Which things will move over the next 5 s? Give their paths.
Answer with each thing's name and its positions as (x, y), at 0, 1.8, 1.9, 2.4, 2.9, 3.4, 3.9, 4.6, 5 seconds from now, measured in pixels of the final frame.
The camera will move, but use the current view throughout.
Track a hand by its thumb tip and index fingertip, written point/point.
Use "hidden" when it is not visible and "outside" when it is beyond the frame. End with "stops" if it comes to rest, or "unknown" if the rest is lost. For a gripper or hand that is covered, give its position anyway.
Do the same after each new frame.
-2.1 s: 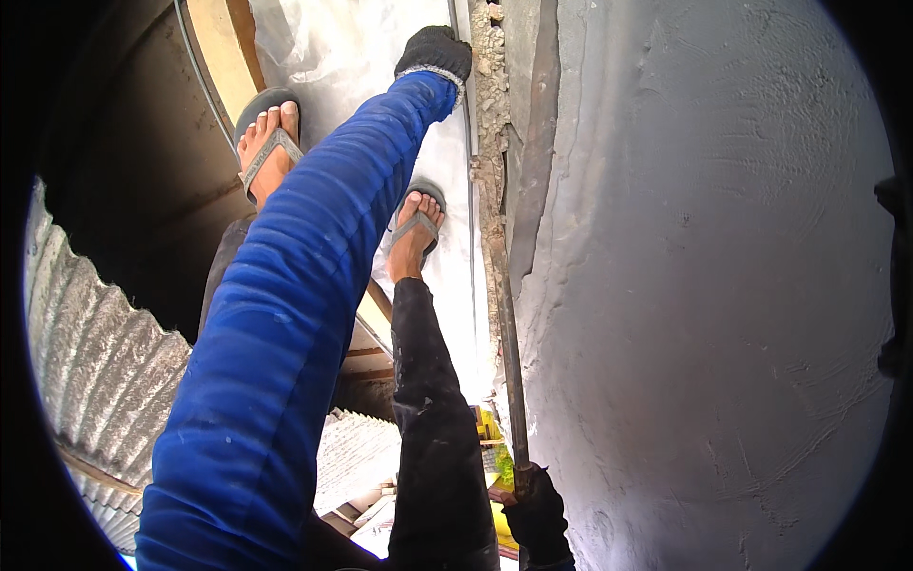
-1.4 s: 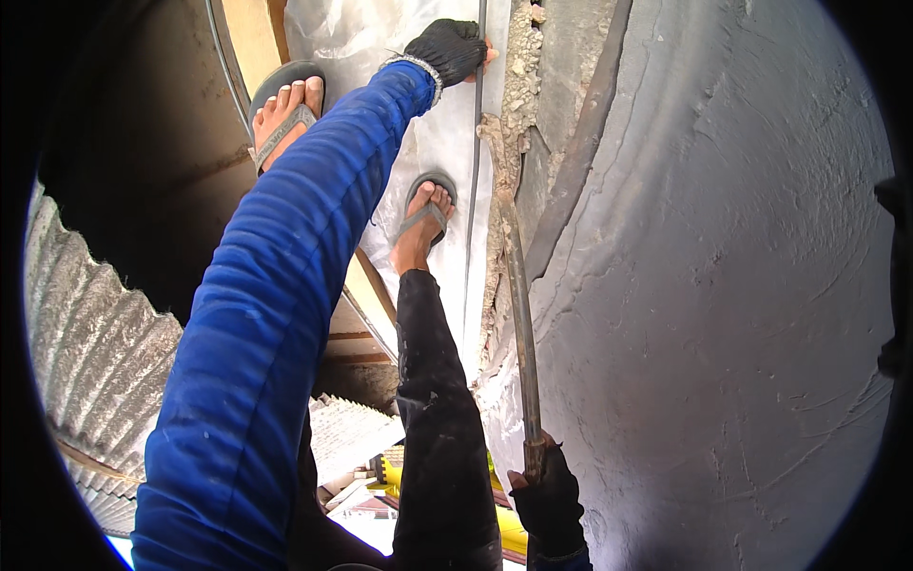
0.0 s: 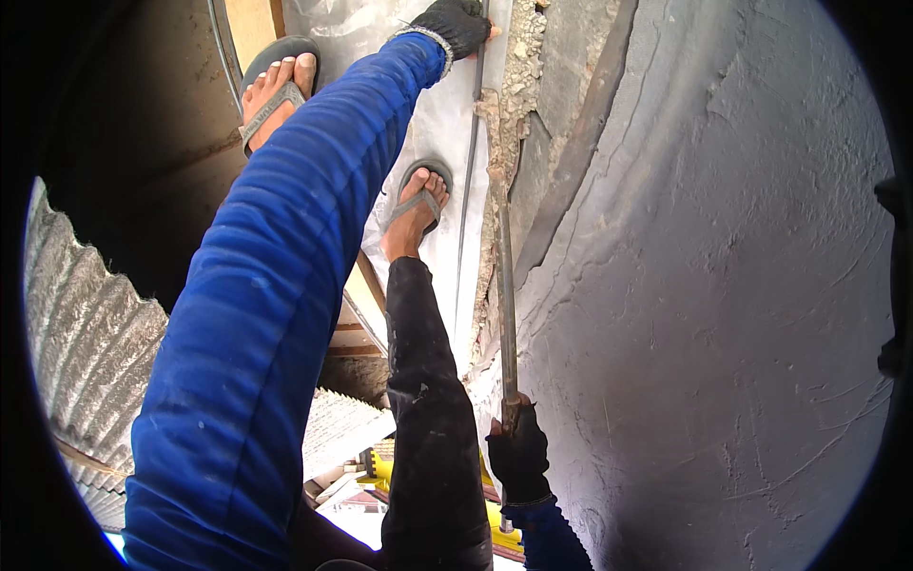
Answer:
long metal rebar bending tool: (508, 321) (520, 311) (519, 312) (492, 332) (505, 340) (513, 340) (500, 324) (487, 311) (482, 304)
thin steel rebar rod: (472, 150) (472, 160) (473, 159) (472, 107) (484, 162) (476, 175) stops
left hand: (473, 26)/(467, 31) (492, 25)/(478, 27) (493, 25)/(479, 27) (490, 28)/(477, 32) (502, 24)/(503, 24) (494, 25)/(497, 22) (491, 19)/(492, 26) (486, 17)/(496, 23) (493, 16)/(499, 21)
right hand: (492, 421)/(516, 394) (507, 428)/(534, 400) (503, 433)/(531, 404) (478, 472)/(508, 447) (482, 485)/(510, 460) (495, 467)/(524, 438) (485, 438)/(510, 412) (473, 416)/(489, 400) (469, 403)/(484, 390)

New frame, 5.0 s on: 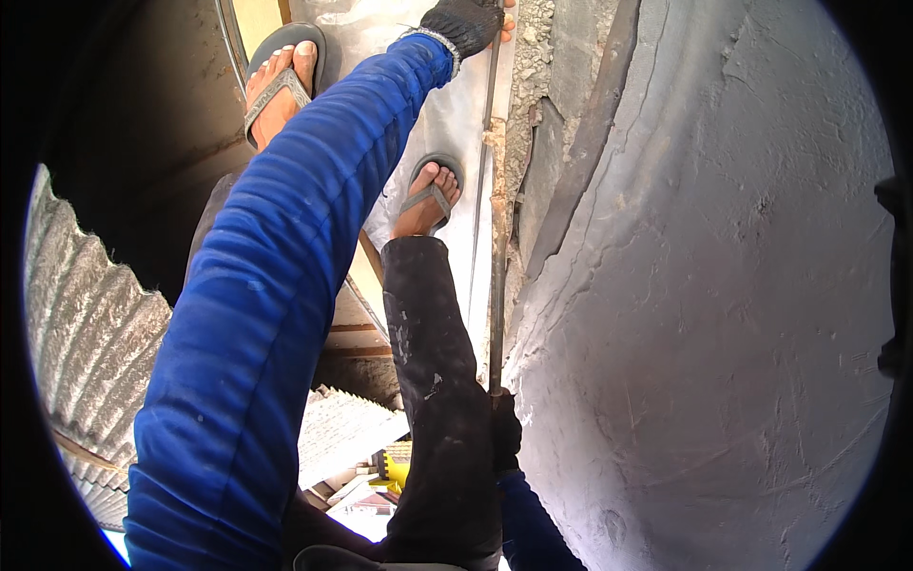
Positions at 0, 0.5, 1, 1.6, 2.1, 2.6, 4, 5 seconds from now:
long metal rebar bending tool: (496, 300) (541, 327) (516, 366) (503, 345) (499, 396) hidden hidden hidden
thin steel rebar rod: (482, 164) (488, 145) (493, 150) (505, 87) hidden hidden hidden hidden
left hand: (499, 3)/(505, 9) (505, 16)/(506, 11) (512, 16)/(500, 17) (519, 27)/(502, 23) (372, 101)/(363, 81) (178, 358)/(168, 336) unknown
right hand: (483, 403)/(498, 390) (521, 448)/(545, 425) (495, 482)/(513, 460) (423, 171)/(442, 166) (484, 478)/(499, 461) (521, 512)/(542, 477) unknown

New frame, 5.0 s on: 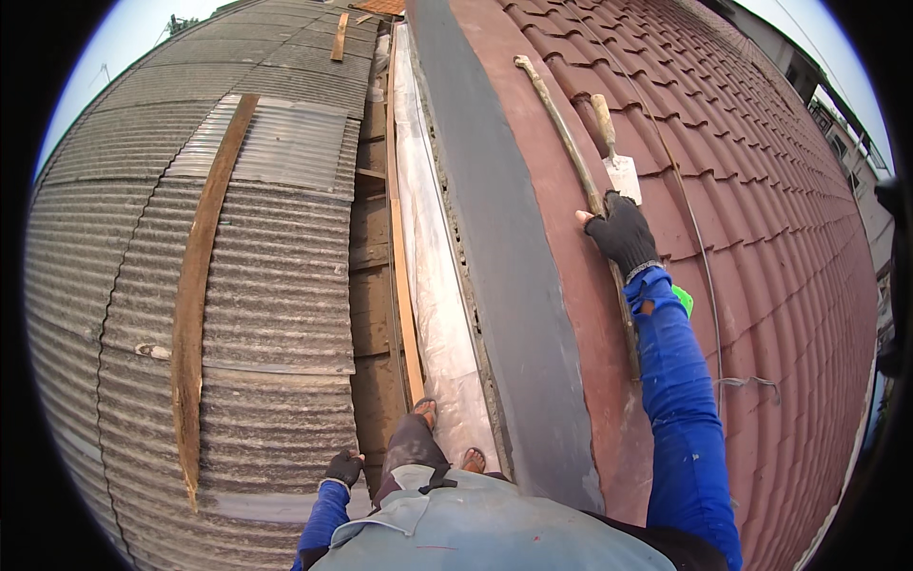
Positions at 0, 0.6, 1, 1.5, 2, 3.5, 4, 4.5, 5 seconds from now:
long metal rebar bending tool: (598, 211) (551, 99) (551, 99) (551, 99) (551, 99) (551, 99) hidden hidden hidden
left hand: (362, 458)/(355, 456) (364, 466)/(358, 469) (358, 423)/(353, 427) (374, 361)/(370, 369) (351, 313)/(347, 317) (358, 156)/(355, 163) (324, 158)/(320, 165) (324, 128)/(322, 135) (329, 130)/(327, 134)
right hand: (586, 214)/(610, 210) (522, 130)/(548, 107) (521, 130)/(530, 112) (544, 136)/(560, 122) (534, 141)/(547, 132) (431, 31)/(449, 25) (445, 27)/(450, 28) (425, 28)/(430, 28) (435, 28)/(440, 32)

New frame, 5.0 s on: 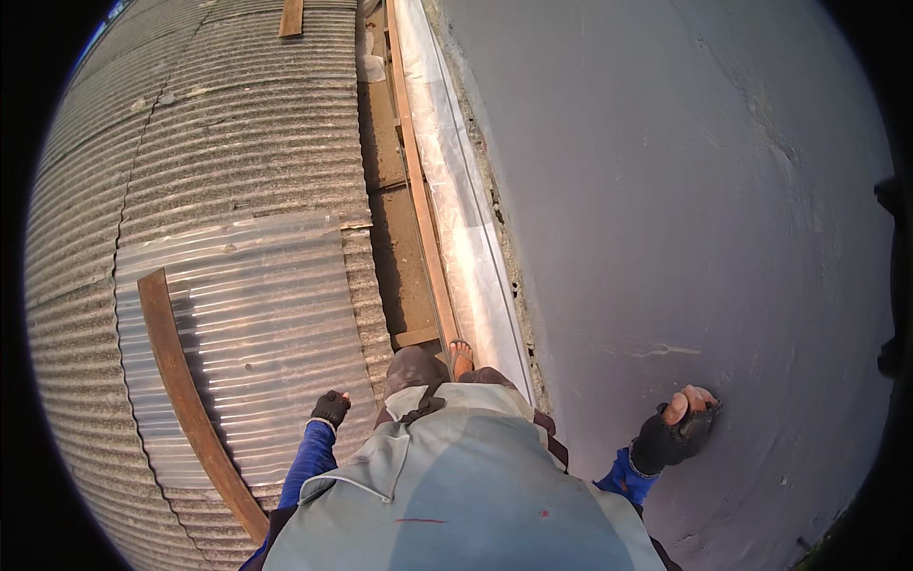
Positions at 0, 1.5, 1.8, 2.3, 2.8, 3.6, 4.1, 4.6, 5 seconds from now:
left hand: (346, 393)/(345, 397) (314, 216)/(313, 222) (323, 186)/(321, 193) (330, 174)/(327, 179) (335, 171)/(334, 176) (380, 161)/(376, 166) (383, 180)/(378, 186) (381, 159)/(377, 166) (386, 167)/(383, 173)
right hand: (685, 396)/(684, 391) (626, 86)/(624, 109) (619, 77)/(621, 107) (623, 80)/(624, 108) (624, 80)/(624, 112) (532, 72)/(544, 77) (526, 73)/(538, 77) (494, 36)/(505, 37) (512, 34)/(523, 41)

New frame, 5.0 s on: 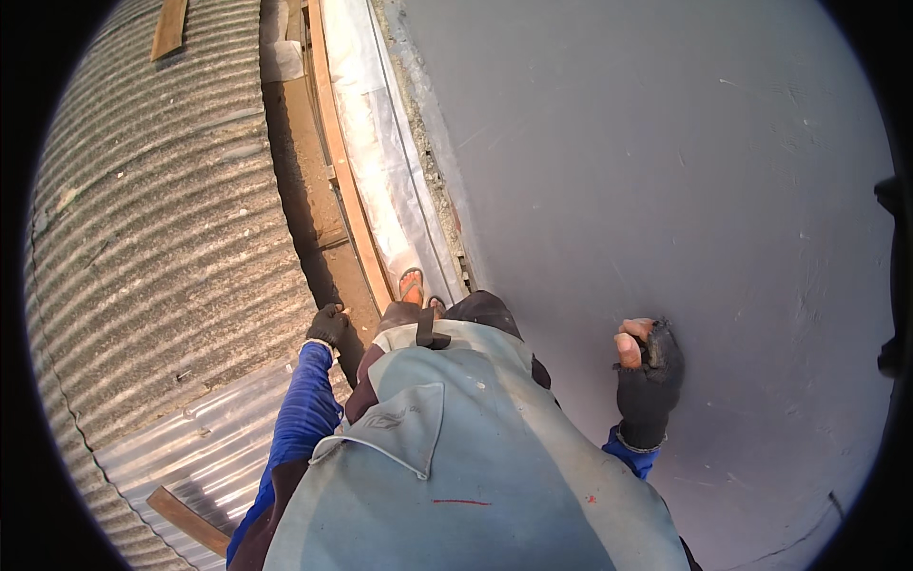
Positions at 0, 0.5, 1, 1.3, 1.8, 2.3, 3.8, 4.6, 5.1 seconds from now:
thin steel rebar rod: (418, 200) (418, 200) (418, 200) (418, 200) (418, 200) (438, 256) (457, 263) (430, 203) (425, 213)
left hand: (346, 312)/(342, 311) (339, 315)/(332, 313) (333, 312)/(329, 315) (337, 315)/(332, 317) (444, 323)/(441, 317) (476, 340)/(474, 340) (468, 338)/(466, 339) (456, 341)/(452, 337) (395, 389)/(394, 388)
right hand: (621, 336)/(626, 329) (628, 331)/(630, 327) (628, 333)/(628, 329) (626, 334)/(628, 332) (454, 286)/(460, 287) (442, 273)/(446, 269) (453, 266)/(462, 261) (436, 283)/(446, 275) (463, 261)/(470, 251)

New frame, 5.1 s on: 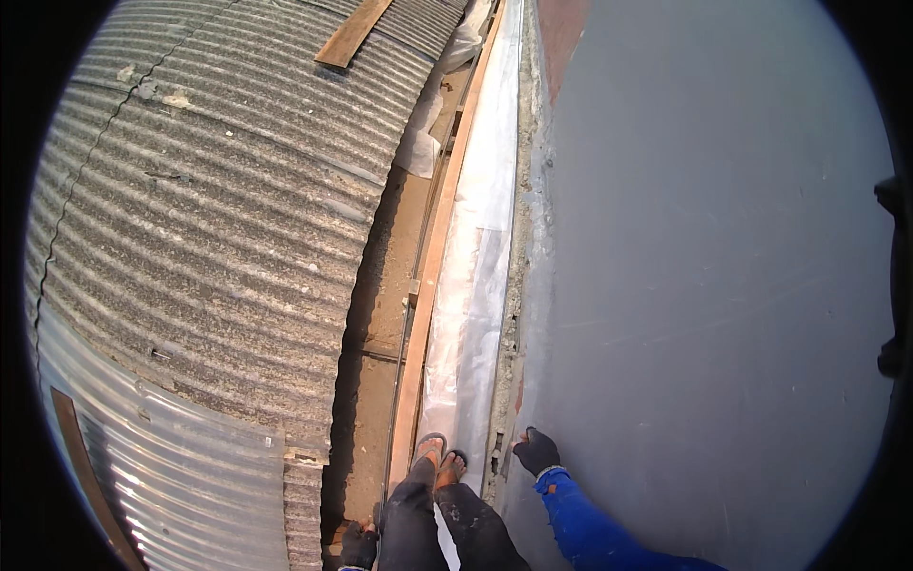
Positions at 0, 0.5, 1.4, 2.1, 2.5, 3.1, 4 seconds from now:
long dark steel rebar rod: (405, 335) (405, 335) (405, 335) (405, 335) (402, 402) (401, 397) (389, 377)
left hand: (370, 529)/(369, 527) (350, 539)/(347, 536) (398, 515)/(393, 506) (406, 490)/(400, 483) (399, 502)/(401, 498) (401, 508)/(404, 500) (445, 517)/(448, 517)
right hand: (511, 445)/(522, 437) (516, 460)/(526, 451) (514, 475)/(522, 465) (418, 441)/(419, 438) (386, 425)/(395, 429) (395, 427)/(399, 428) (380, 445)/(382, 446)

